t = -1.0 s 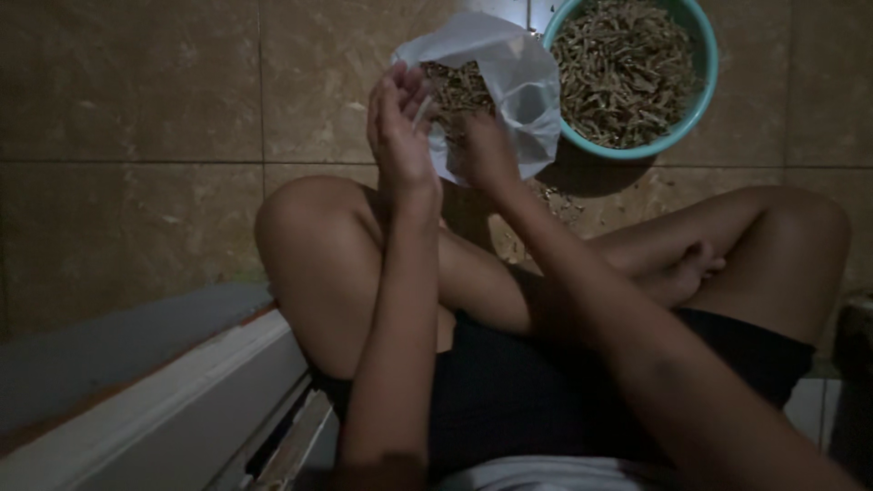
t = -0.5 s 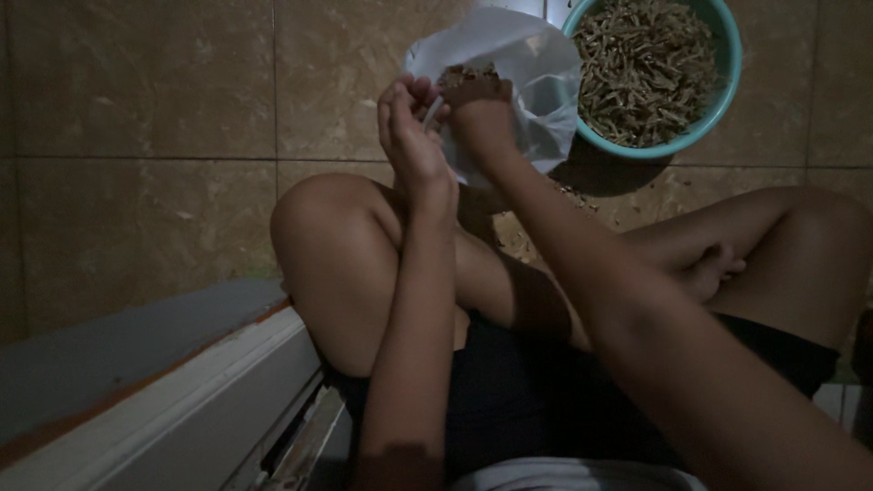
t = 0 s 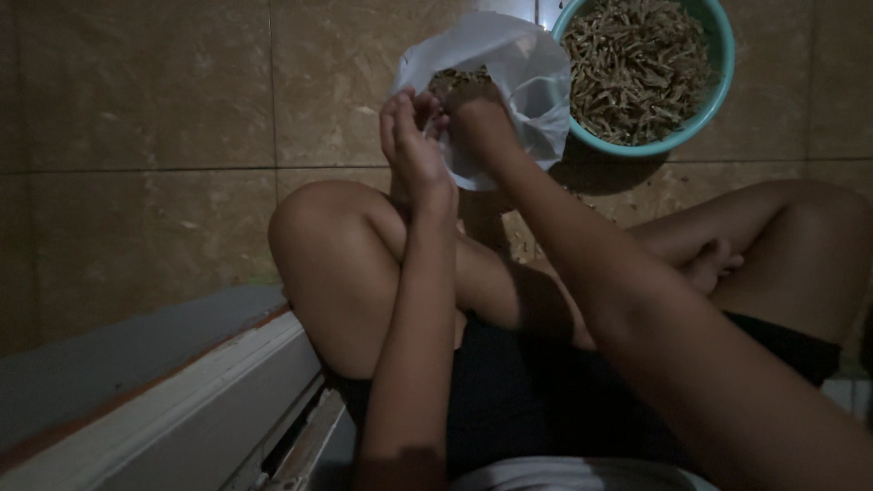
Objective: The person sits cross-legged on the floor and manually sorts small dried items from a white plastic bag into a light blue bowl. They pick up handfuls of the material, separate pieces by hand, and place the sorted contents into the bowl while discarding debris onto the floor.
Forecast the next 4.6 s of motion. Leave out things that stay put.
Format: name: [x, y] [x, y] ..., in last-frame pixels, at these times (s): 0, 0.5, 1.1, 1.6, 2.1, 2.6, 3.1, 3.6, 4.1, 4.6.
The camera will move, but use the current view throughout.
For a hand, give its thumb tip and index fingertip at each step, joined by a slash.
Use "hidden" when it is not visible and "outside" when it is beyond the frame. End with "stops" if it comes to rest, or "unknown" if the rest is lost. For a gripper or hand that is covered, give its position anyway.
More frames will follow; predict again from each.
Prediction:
small handful of dried pieces: hidden [482, 138] [572, 178] [577, 175] [581, 175] [566, 180] [560, 170] [565, 181] [570, 192] [575, 202]
left hand: [400, 99]/[409, 89] [441, 104]/[449, 100] [548, 147]/[576, 145] [559, 154]/[589, 155] [571, 157]/[592, 154] [559, 157]/[567, 156] [584, 165]/[583, 165] [586, 166]/[591, 168] [582, 168]/[586, 173] [578, 159]/[593, 173]
right hand: [447, 118]/[449, 107] [506, 144]/[502, 150] [597, 191]/[587, 180] [581, 190]/[594, 177] [598, 181]/[605, 175] [603, 178]/[597, 166] [619, 172]/[633, 143] [617, 170]/[630, 143] [630, 178]/[632, 159] [661, 163]/[658, 157]

